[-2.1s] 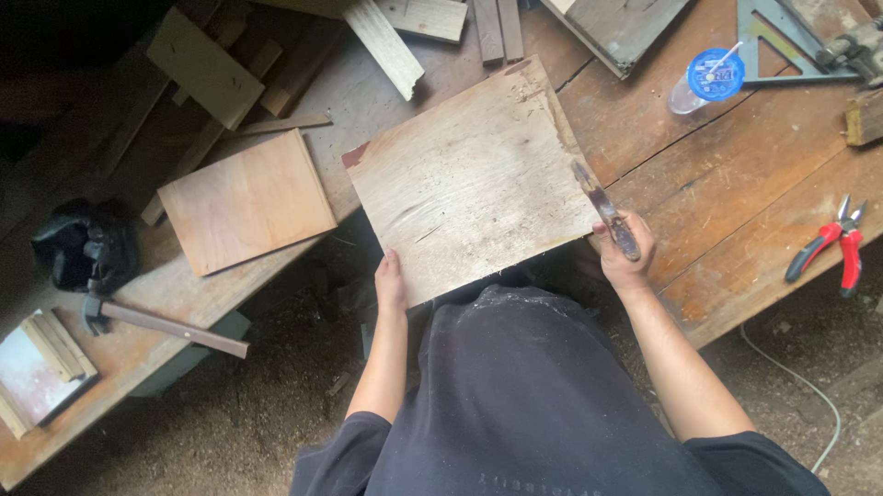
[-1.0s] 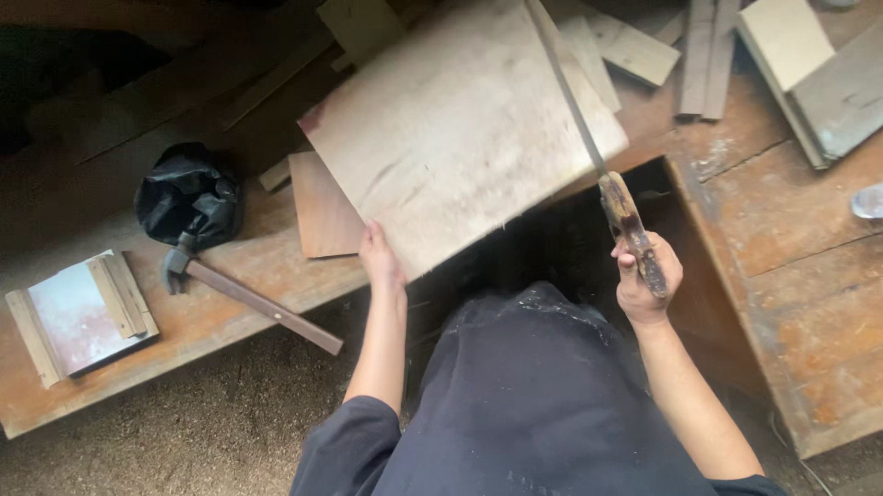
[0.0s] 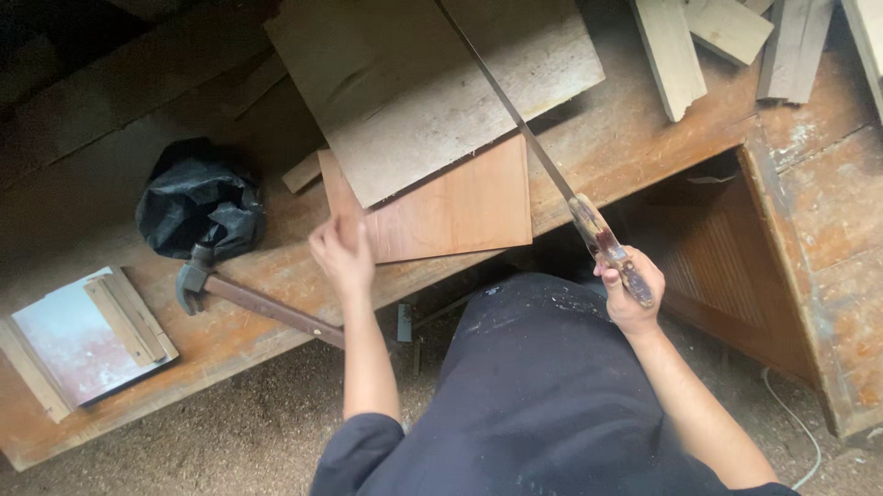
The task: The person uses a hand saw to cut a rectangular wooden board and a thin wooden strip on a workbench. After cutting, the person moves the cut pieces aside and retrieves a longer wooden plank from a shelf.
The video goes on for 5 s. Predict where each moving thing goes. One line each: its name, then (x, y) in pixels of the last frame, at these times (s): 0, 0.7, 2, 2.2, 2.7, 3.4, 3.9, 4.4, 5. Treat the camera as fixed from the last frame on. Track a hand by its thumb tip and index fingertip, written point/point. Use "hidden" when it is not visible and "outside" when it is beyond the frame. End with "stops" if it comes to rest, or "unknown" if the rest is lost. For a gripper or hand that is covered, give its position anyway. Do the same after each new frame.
small rectangular board with red patch: (448, 209) (472, 203) (692, 217) (699, 219) (723, 240) (727, 224) (679, 221) (700, 225) (701, 232)
hand saw: (555, 172) (509, 192) outside outside outside outside outside outside outside
left hand: (361, 222)/(333, 214) (406, 276)/(403, 274) (717, 268)/(696, 263) (738, 268)/(706, 253) (766, 336)/(790, 288) (816, 221)/(795, 214) (727, 158)/(709, 167) (756, 188)/(769, 163) (821, 200)/(828, 166)
right hand: (604, 267)/(603, 260) (570, 261)/(579, 249) outside outside outside outside outside outside outside

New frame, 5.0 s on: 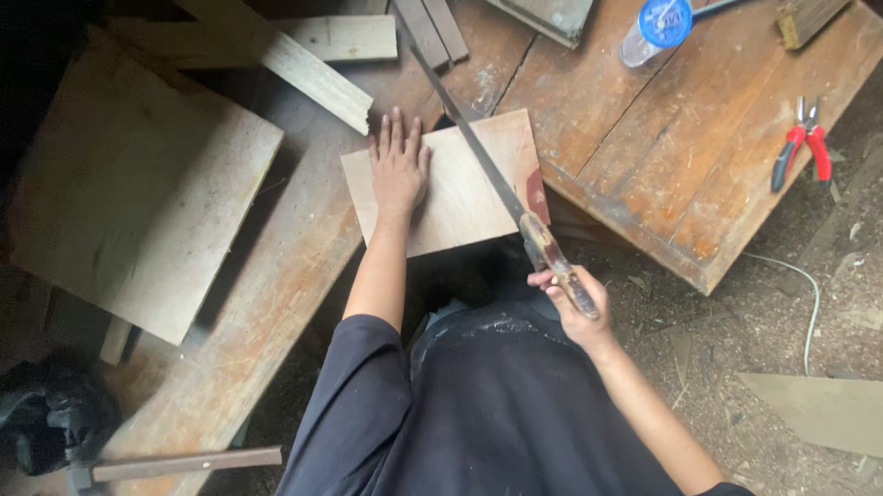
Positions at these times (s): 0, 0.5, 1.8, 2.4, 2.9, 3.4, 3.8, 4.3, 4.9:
hand saw: (499, 182) (483, 181) (467, 203) (470, 205) (466, 205) (471, 198) (469, 195) (465, 198) (471, 217)
left hand: (428, 147)/(417, 116) (422, 141)/(409, 112) (420, 126)/(404, 96) (417, 124)/(402, 83) (416, 121)/(400, 91) (421, 118)/(403, 84) (421, 113)/(406, 79) (432, 145)/(415, 110) (434, 143)/(417, 107)
right hand: (549, 285)/(550, 278) (517, 277)/(524, 265) (471, 286)/(479, 280) (485, 294)/(491, 294) (482, 300)/(490, 297) (478, 299)/(487, 297) (480, 295)/(487, 294) (486, 291)/(489, 292) (491, 307)/(494, 306)

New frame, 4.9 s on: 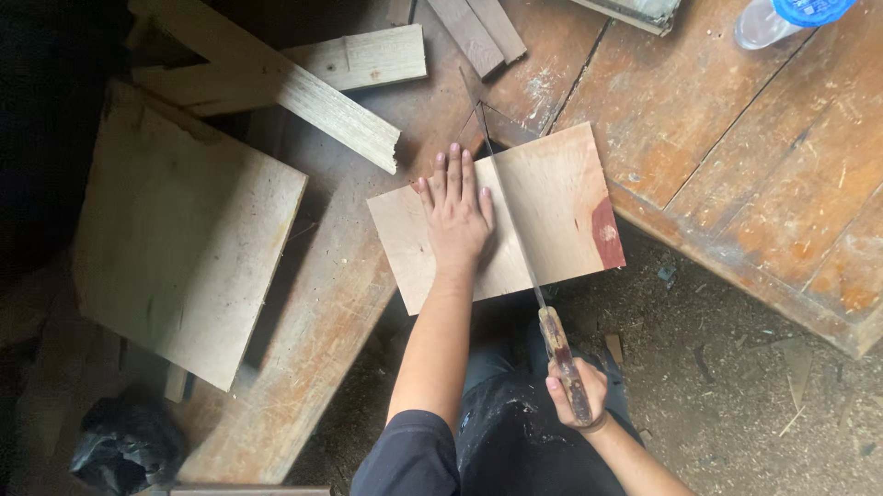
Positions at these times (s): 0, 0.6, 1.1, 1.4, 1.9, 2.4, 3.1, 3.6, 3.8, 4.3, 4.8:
small rectangular board with red patch: (497, 218) (493, 214) (492, 210) (486, 203) (489, 195) (502, 193) (504, 190) (503, 182) (503, 185) (512, 178) (512, 178)
hand saw: (528, 269) (515, 243) (526, 267) (526, 257) (543, 254) (561, 214) (548, 166) (539, 117) (532, 113) (507, 96) (526, 85)
left hand: (484, 190)/(464, 152) (481, 189)/(462, 151) (483, 188)/(462, 150) (480, 186)/(460, 150) (481, 188)/(462, 150) (483, 192)/(462, 153) (468, 194)/(456, 161) (466, 182)/(468, 168) (473, 175)/(473, 158) (397, 85)/(393, 72) outside
right hand: (550, 377)/(554, 374) (539, 345)/(541, 345) (555, 376)/(559, 378) (565, 380)/(571, 381) (584, 407)/(590, 399) (572, 373)/(584, 368) (547, 299)/(561, 293) (591, 232)/(594, 216) (594, 206)/(587, 190) (524, 145)/(522, 134) outside

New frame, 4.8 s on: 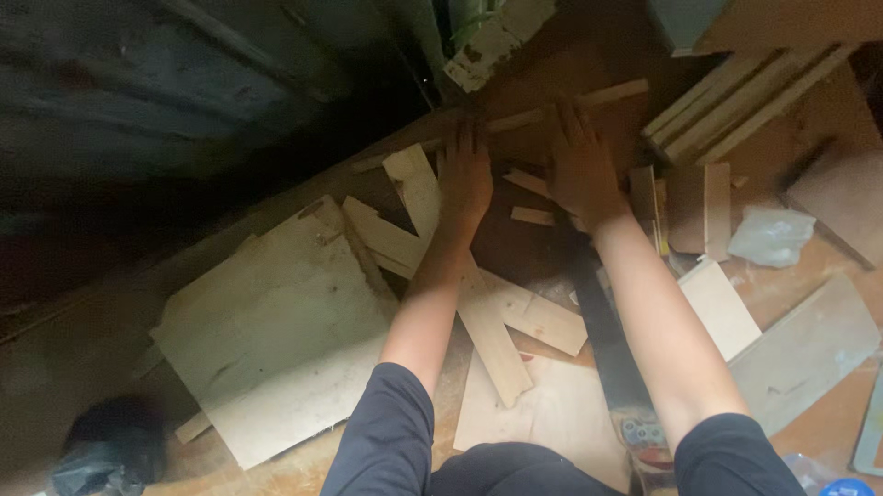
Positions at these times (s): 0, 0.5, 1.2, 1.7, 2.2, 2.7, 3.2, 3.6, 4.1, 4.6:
hand saw: (618, 372) (618, 372) (618, 372) (618, 372) (618, 372) (618, 372) (618, 372) (630, 428) (644, 448) (695, 472)
thin wooden strip: (508, 123) (528, 149) (588, 393) outside outside outside outside outside outside outside
left hand: (481, 151)/(480, 115) (490, 163)/(503, 143) (574, 429)/(590, 417) outside outside outside outside outside outside outside
right hand: (546, 152)/(554, 104) (584, 156)/(575, 138) (667, 453)/(668, 438) outside outside outside outside outside outside outside

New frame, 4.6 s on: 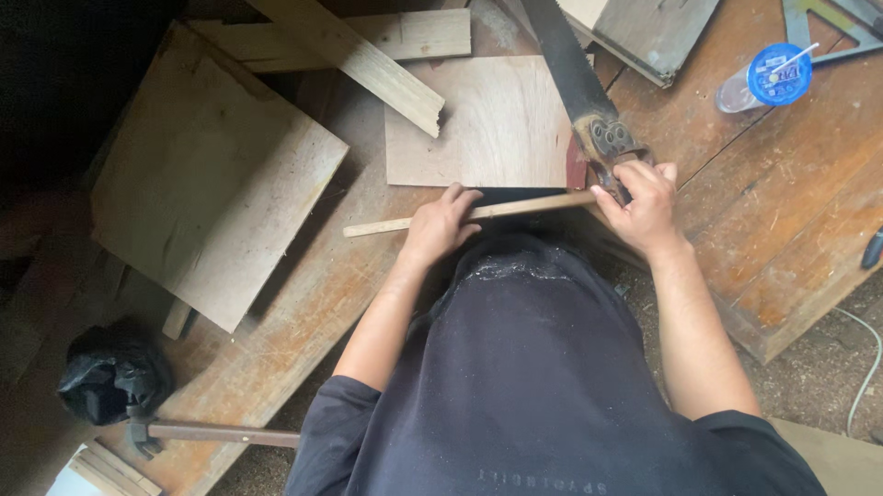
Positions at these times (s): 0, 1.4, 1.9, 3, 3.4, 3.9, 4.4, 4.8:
hand saw: (586, 99) (553, 105) (564, 120) (556, 362) (543, 366) (550, 355) stops
thin wooden strip: (476, 212) (548, 176) (506, 210) (493, 249) (480, 248) (468, 257) (470, 259) (471, 251)
left hand: (476, 229)/(477, 195) (533, 177)/(535, 155) (512, 218)/(504, 204) (489, 234)/(484, 234) (497, 231)/(483, 240) (497, 266)/(494, 249) (490, 263)/(497, 249) (493, 251)/(498, 239)
right hand: (593, 191)/(611, 176) (577, 192)/(605, 174) (577, 213)/(601, 192) (584, 485)/(590, 462) (565, 471)/(568, 448) (580, 460)/(582, 435) (574, 454)/(575, 432) (575, 455)/(577, 432)

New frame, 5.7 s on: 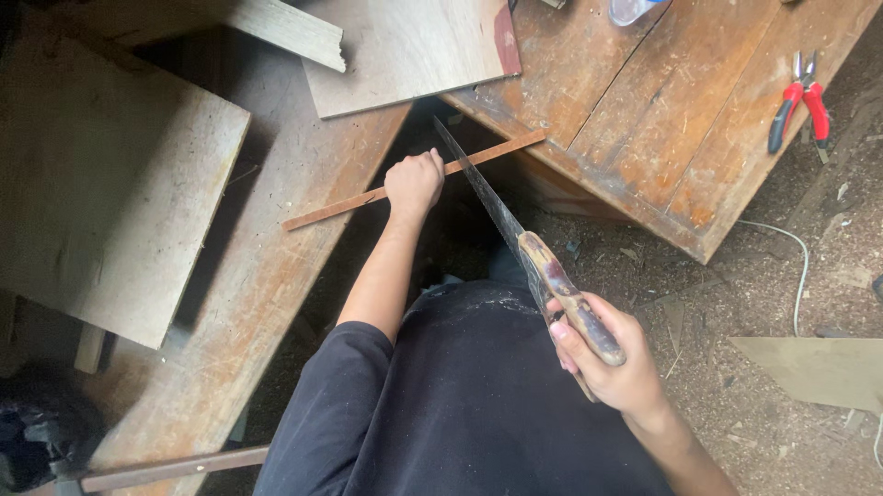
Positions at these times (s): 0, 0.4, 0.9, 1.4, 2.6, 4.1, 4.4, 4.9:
hand saw: (517, 237) (515, 238) (511, 231) (506, 224) (498, 224) stops
right hand: (556, 326)/(550, 308) (549, 327)/(545, 310) (545, 321)/(540, 304) (531, 325)/(527, 296) (532, 318)/(525, 296) (528, 317)/(521, 296) (531, 311)/(523, 292) (523, 317)/(517, 294)

